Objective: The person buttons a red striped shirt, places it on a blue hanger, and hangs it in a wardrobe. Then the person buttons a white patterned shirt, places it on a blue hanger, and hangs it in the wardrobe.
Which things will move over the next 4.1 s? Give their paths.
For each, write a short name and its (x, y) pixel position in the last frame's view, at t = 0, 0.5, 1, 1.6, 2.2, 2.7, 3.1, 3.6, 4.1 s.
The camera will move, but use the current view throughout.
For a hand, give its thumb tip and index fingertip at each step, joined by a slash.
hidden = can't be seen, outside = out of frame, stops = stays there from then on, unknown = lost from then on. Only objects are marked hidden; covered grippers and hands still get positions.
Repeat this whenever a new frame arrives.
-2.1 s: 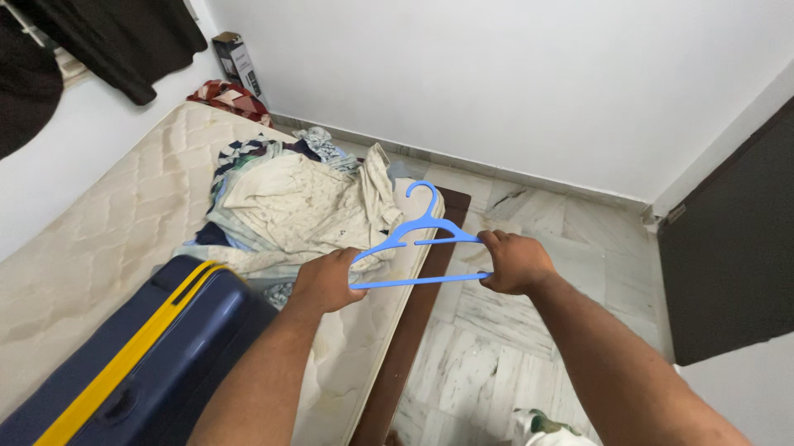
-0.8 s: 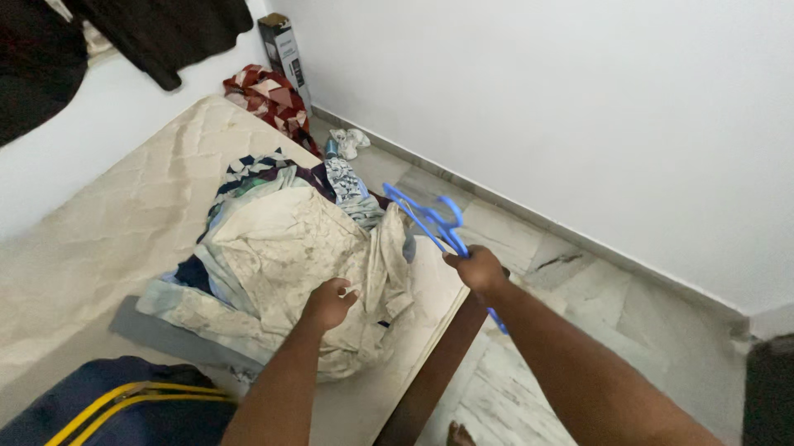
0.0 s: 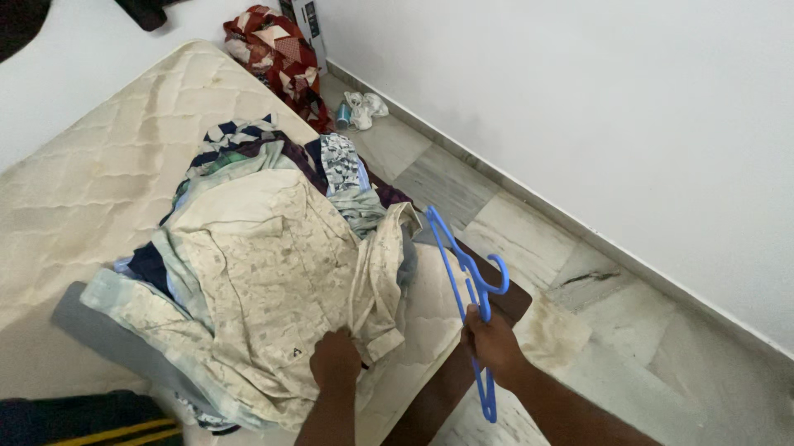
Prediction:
blue plastic hanger: (474, 295) (463, 238) (266, 20) outside outside outside outside outside outside
white patterned shirt: (292, 279) (367, 256) (331, 212) (238, 349) outside outside outside outside outside
left hand: (352, 342)/(344, 337) (340, 208)/(353, 210) outside outside outside outside outside outside outside
right hand: (470, 307)/(465, 331) (404, 304)/(443, 264) (361, 157)/(375, 118) outside outside outside outside outside outside

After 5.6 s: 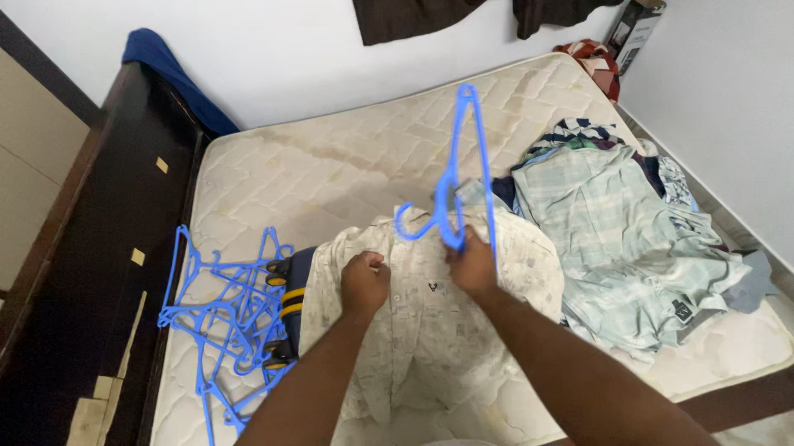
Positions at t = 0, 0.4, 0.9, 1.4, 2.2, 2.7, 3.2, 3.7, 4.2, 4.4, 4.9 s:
blue plastic hanger: (462, 204) (452, 241) (441, 244) (438, 242) (452, 246) (467, 254) (437, 263) (433, 267) (424, 270) stops
left hand: (384, 267)/(380, 259) (394, 261)/(391, 266) (406, 267)/(408, 270) (406, 268)/(404, 270) (391, 278)/(394, 260) (414, 299)/(403, 303) (409, 285)/(411, 300) (402, 296)/(405, 303) (404, 298)/(410, 303) (410, 299)/(416, 307) (407, 302)/(408, 306)
right hand: (445, 245)/(455, 241) (426, 259)/(420, 268) (414, 268)/(413, 273) (415, 268)/(417, 278) (428, 268)/(429, 279) (443, 278)/(442, 280) (417, 302)/(419, 305) (412, 299)/(411, 305) (412, 308)/(414, 312) (418, 301)/(421, 306) (414, 302)/(413, 308)

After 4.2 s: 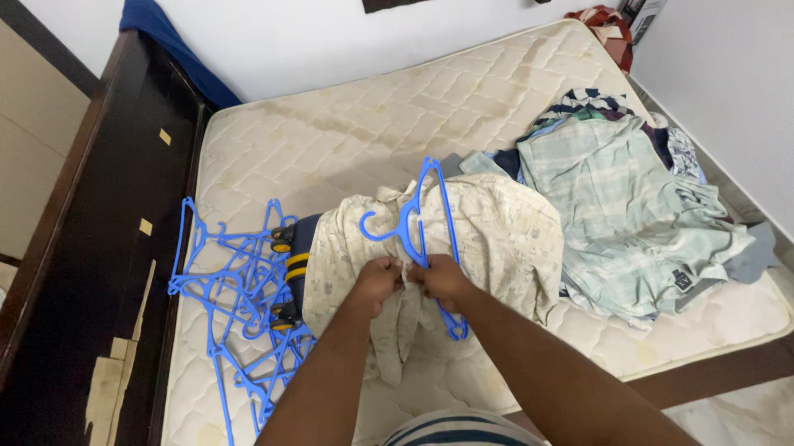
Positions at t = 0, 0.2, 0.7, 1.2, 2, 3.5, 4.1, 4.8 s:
blue plastic hanger: (422, 235) (430, 236) (424, 236) (438, 231) (527, 222) (438, 228) (436, 232) (499, 215)
left hand: (402, 262)/(408, 267) (408, 264)/(413, 272) (403, 265)/(405, 269) (408, 282)/(399, 271) (336, 274)/(321, 279) (415, 260)/(411, 257) (418, 263)/(417, 258) (370, 274)/(341, 267)
right hand: (409, 272)/(411, 275) (415, 265)/(418, 271) (411, 266)/(410, 272) (421, 257)/(422, 266) (512, 244)/(546, 238) (423, 266)/(426, 269) (425, 265)/(424, 272) (474, 246)/(475, 256)

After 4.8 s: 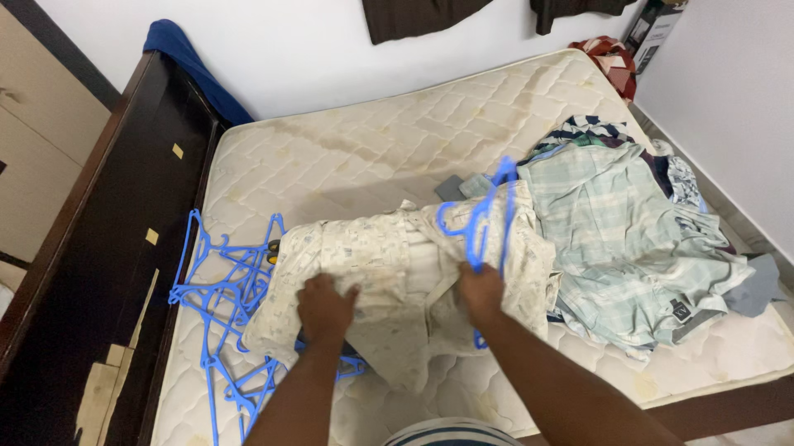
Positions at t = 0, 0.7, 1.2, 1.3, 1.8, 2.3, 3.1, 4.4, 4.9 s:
blue plastic hanger: (489, 235) (531, 233) (514, 212) (507, 214) (432, 243) (431, 244) (434, 249) (555, 253) (545, 187)
left hand: (358, 289)/(331, 281) (323, 277)/(327, 291) (329, 254)/(302, 245) (344, 256)/(330, 244) (400, 267)/(402, 269) (403, 274)/(406, 278) (406, 284)/(404, 281) (336, 298)/(310, 294) (294, 233)/(297, 240)
right hand: (463, 266)/(465, 276) (524, 263)/(536, 266) (502, 239)/(522, 230) (486, 243)/(513, 242) (405, 269)/(408, 279) (408, 275)/(410, 279) (410, 280)/(413, 283) (533, 273)/(540, 283) (521, 212)/(522, 216)

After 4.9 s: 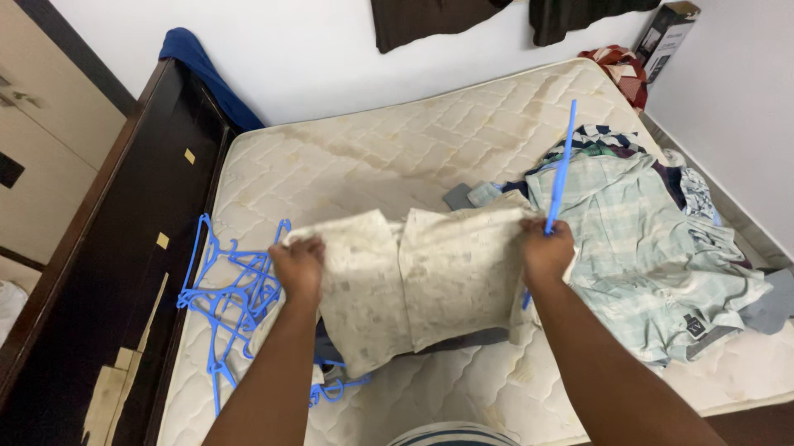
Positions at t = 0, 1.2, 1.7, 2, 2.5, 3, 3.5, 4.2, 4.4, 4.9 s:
blue plastic hanger: (558, 198) (435, 240) (430, 241) (431, 242) (478, 252) (448, 273) (438, 269) (442, 264) (492, 246) (737, 370)
white patterned shirt: (416, 279) (406, 272) (407, 271) (406, 275) (413, 283) (414, 283) (413, 286) (418, 286) (419, 287) (457, 287)
left hand: (302, 238)/(305, 245) (404, 272)/(407, 270) (405, 272)/(405, 272) (407, 277)/(408, 277) (386, 286)/(380, 276) (411, 301)/(408, 304) (413, 300)/(418, 307) (412, 311)/(412, 292) (411, 307)/(407, 275) (429, 272)/(422, 238)
right hand: (533, 223)/(533, 226) (409, 265)/(412, 270) (408, 268)/(411, 274) (409, 270)/(408, 276) (446, 273)/(448, 284) (425, 303)/(428, 312) (420, 305)/(422, 311) (440, 294)/(439, 297) (489, 273)/(483, 273) (699, 349)/(698, 350)

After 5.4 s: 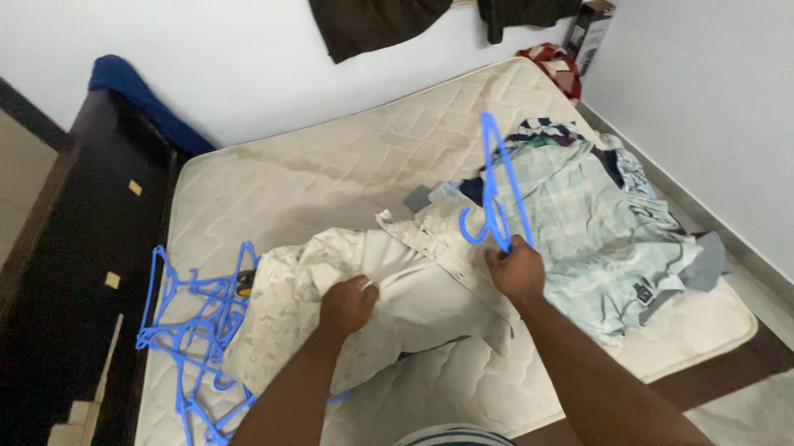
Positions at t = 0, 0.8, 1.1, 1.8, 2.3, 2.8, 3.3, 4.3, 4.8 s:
blue plastic hanger: (505, 211) (394, 221) (455, 180) (532, 186) (583, 111) (509, 168) (475, 158) (404, 246) (390, 247)
white patterned shirt: (385, 297) (377, 313) (386, 310) (418, 318) (426, 327) (396, 331) (396, 297) (383, 317) (387, 323)
left hand: (376, 287)/(369, 285) (358, 306)/(359, 302) (357, 298)/(326, 282) (331, 278)/(333, 284) (284, 243)/(291, 255) (271, 287)/(281, 271) (374, 281)/(357, 253) (299, 281)/(279, 269) (251, 262)/(245, 271)
right hand: (489, 250)/(506, 254) (412, 250)/(414, 247) (459, 234)/(468, 229) (538, 236)/(545, 235) (573, 195)/(574, 187) (522, 210)/(520, 206) (479, 192)/(488, 184) (419, 243)/(430, 233) (406, 245)/(416, 233)

